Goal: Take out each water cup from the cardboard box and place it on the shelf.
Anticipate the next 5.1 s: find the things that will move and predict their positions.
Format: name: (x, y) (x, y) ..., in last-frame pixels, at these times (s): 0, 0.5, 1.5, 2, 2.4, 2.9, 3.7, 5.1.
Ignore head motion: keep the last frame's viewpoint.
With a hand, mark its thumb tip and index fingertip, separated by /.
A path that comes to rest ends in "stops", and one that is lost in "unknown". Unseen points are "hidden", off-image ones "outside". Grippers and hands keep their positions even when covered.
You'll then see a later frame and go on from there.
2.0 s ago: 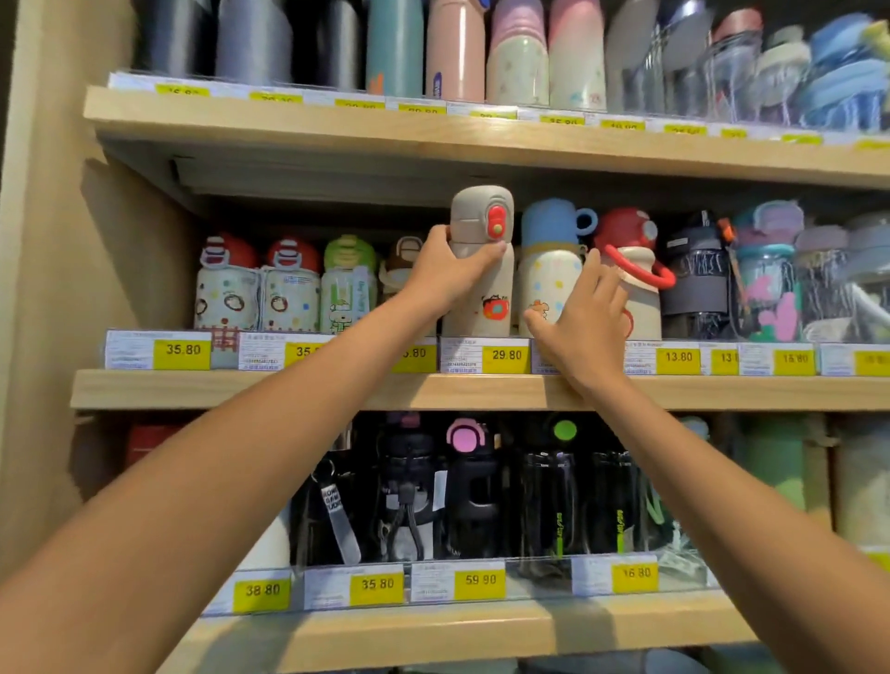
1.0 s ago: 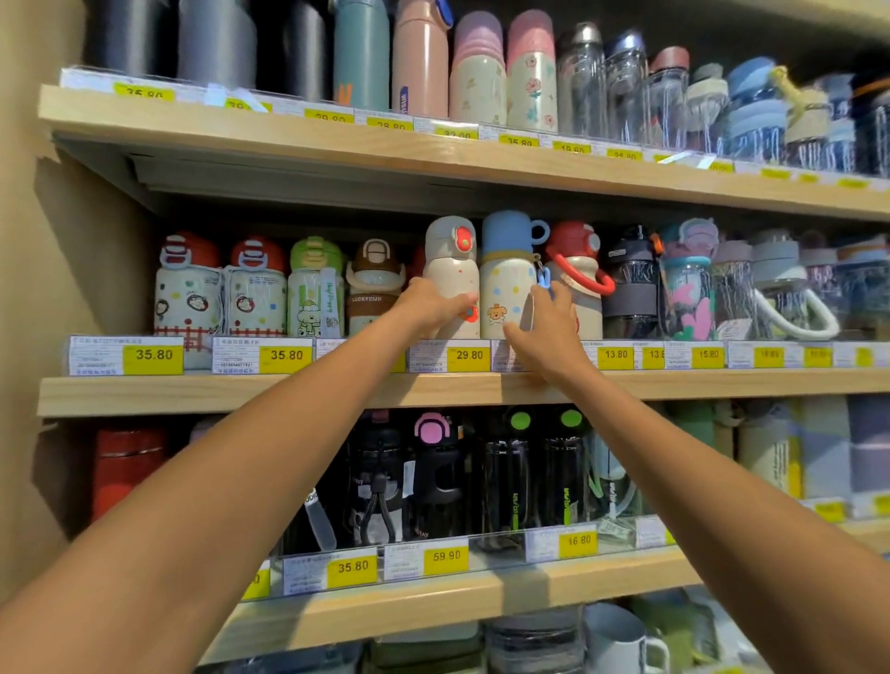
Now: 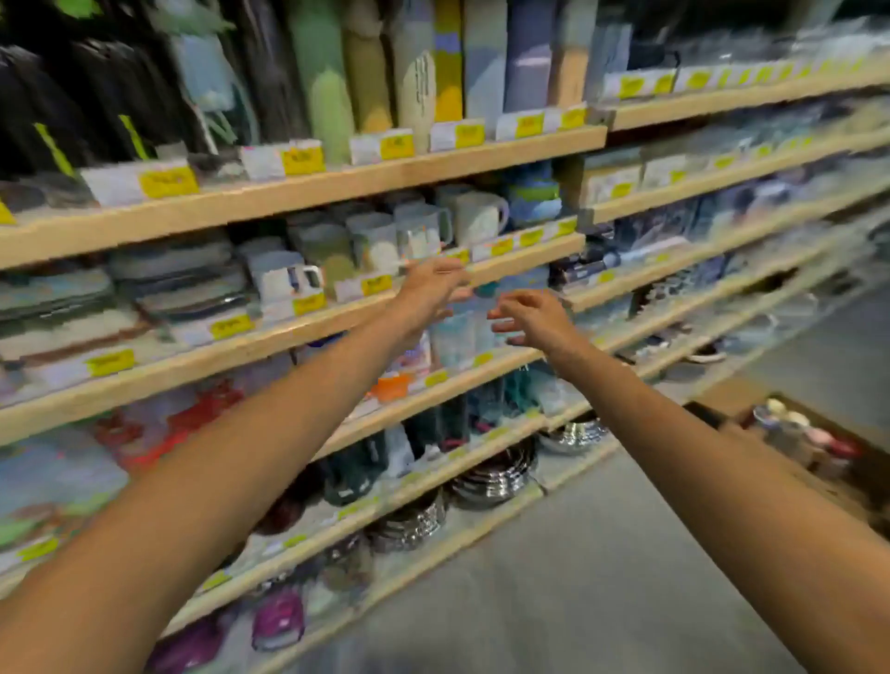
cream tomato cup with red lid: (837, 457) (837, 457) (837, 457) (837, 457) (837, 457) (849, 466) outside (648, 314)
left hand: (471, 276)/(469, 270) (647, 370)/(641, 366) outside/(883, 353) outside (876, 441)/(872, 430) (843, 465)/(860, 460) outside (655, 304)/(634, 303)
right hand: (498, 303)/(496, 307) (680, 390)/(670, 396) outside outside outside (855, 476)/(862, 481) outside (649, 322)/(634, 315)

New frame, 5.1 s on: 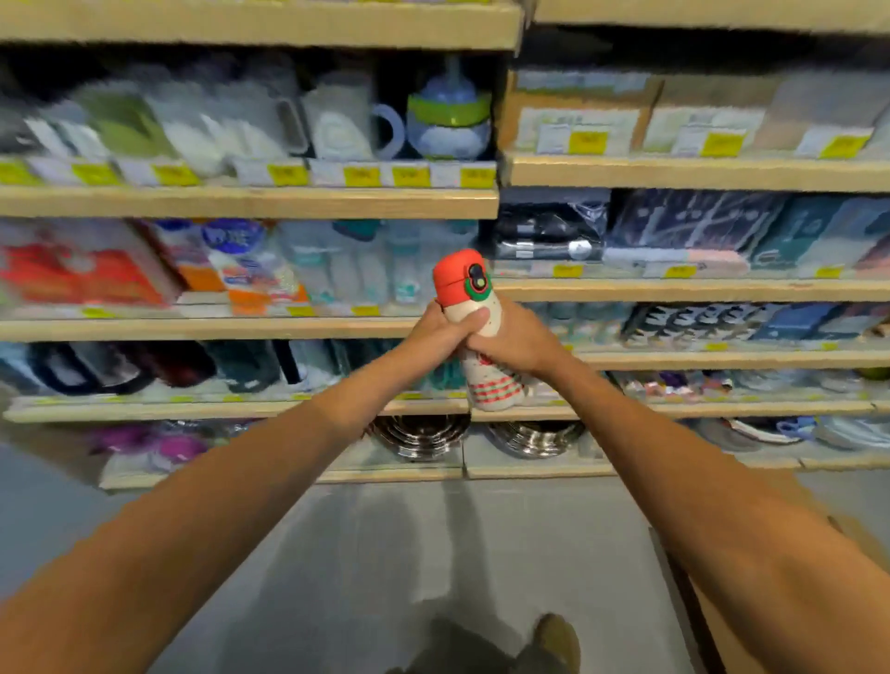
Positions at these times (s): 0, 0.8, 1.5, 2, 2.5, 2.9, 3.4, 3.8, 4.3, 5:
cream tomato cup with red lid: (478, 331) outside outside hidden hidden outside outside outside hidden hidden
left hand: (486, 321)/(480, 310) outside outside unknown
right hand: (460, 343)/(459, 325) outside outside outside outside outside outside outside (158, 226)/(166, 230) (701, 553)/(700, 536)

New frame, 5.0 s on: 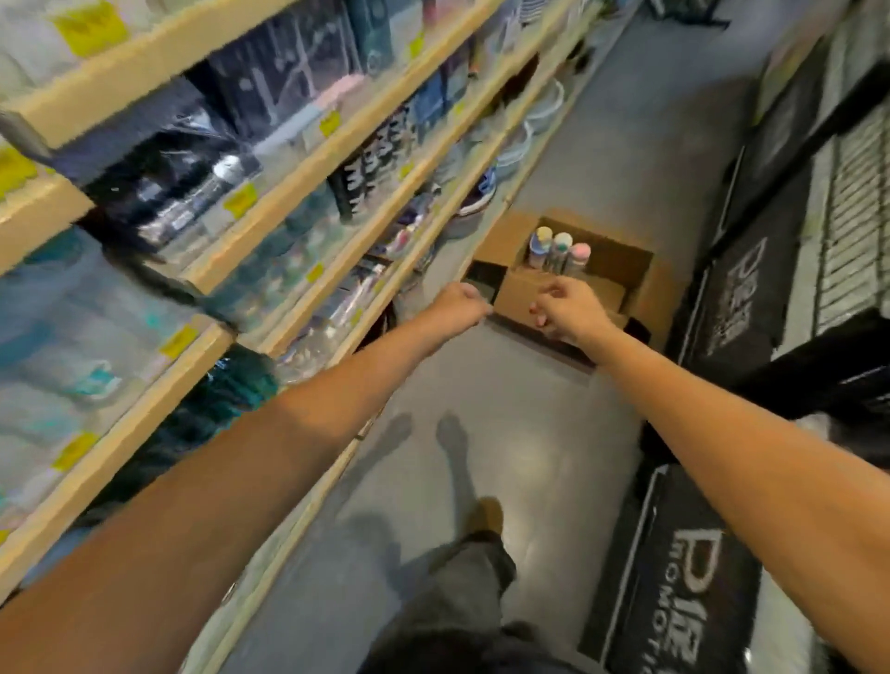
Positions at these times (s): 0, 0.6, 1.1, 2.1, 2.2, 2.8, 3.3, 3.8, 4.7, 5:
white cartoon cup with pink lid: (576, 260) (576, 260) (576, 260) (583, 258) (583, 256) (597, 233) (584, 195) (477, 248) outside outside
left hand: (489, 307)/(485, 307) (645, 190)/(635, 188) (629, 176)/(621, 177) (574, 267)/(573, 260) (576, 263)/(575, 257) (586, 223)/(586, 224) (574, 187)/(572, 196) (462, 233)/(468, 236) outside outside
right hand: (542, 301)/(532, 292) (672, 203)/(667, 202) (644, 193)/(644, 194) (573, 266)/(588, 259) (574, 265)/(588, 258) (593, 226)/(593, 231) (576, 193)/(573, 193) (472, 257)/(460, 257) outside outside

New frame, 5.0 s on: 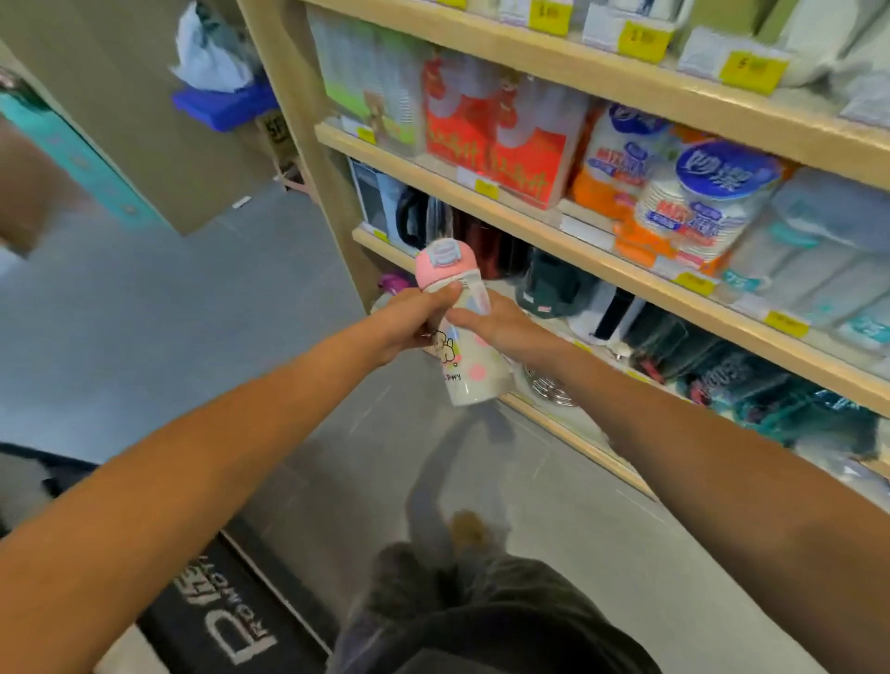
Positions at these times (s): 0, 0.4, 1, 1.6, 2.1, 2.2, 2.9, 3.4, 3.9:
white cartoon cup with pink lid: (463, 322) (382, 200) outside hidden outside outside outside outside hidden
left hand: (460, 288)/(464, 300) (387, 166)/(396, 187) outside unknown
right hand: (445, 314)/(444, 302) (364, 185)/(366, 173) outside unknown

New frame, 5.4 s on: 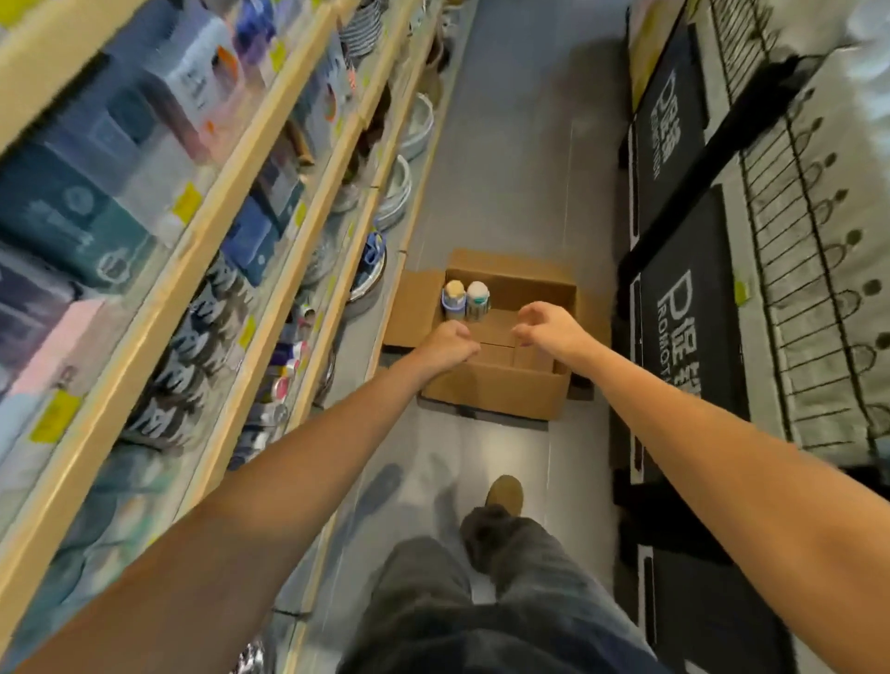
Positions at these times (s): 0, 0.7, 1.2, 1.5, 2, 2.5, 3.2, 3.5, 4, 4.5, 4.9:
green-striped cup with white lid and teal button: (477, 299) (477, 299) (477, 299) (484, 293) (486, 323) (490, 297) (462, 326) (406, 409) outside hidden hidden
left hand: (479, 344)/(476, 344) (472, 244)/(461, 235) (475, 288)/(478, 273) (480, 301)/(485, 283) (487, 329)/(483, 312) (486, 289)/(482, 283) (464, 308)/(446, 311) (393, 397)/(370, 404) outside unknown
right hand: (510, 330)/(516, 314) (492, 250)/(503, 243) (489, 297)/(497, 292) (496, 322)/(499, 316) (489, 332)/(498, 324) (485, 314)/(496, 294) (466, 346)/(460, 324) (413, 439)/(393, 412) outside unknown

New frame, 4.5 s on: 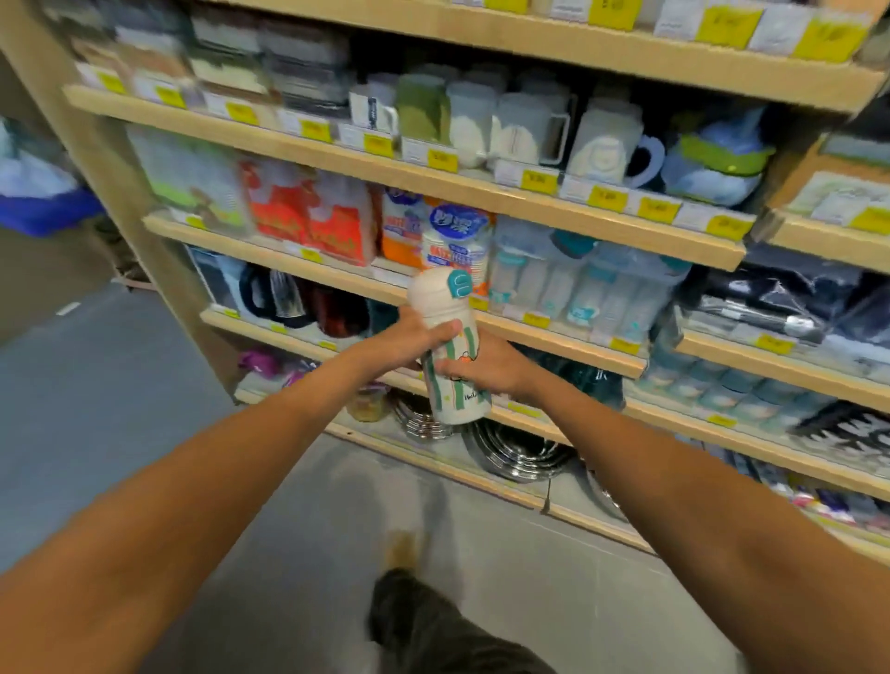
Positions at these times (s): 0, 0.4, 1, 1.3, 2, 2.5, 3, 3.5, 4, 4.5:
green-striped cup with white lid and teal button: (449, 346) (284, 273) (157, 193) (83, 103) outside outside outside outside outside hidden
left hand: (468, 321)/(450, 305) (290, 258)/(294, 246) (161, 167)/(159, 172) (88, 83)/(91, 76) outside outside outside outside outside (286, 197)/(299, 187)
right hand: (430, 367)/(431, 348) (275, 294)/(275, 284) (147, 209)/(152, 202) (77, 125)/(93, 121) outside outside outside outside outside (334, 234)/(356, 233)

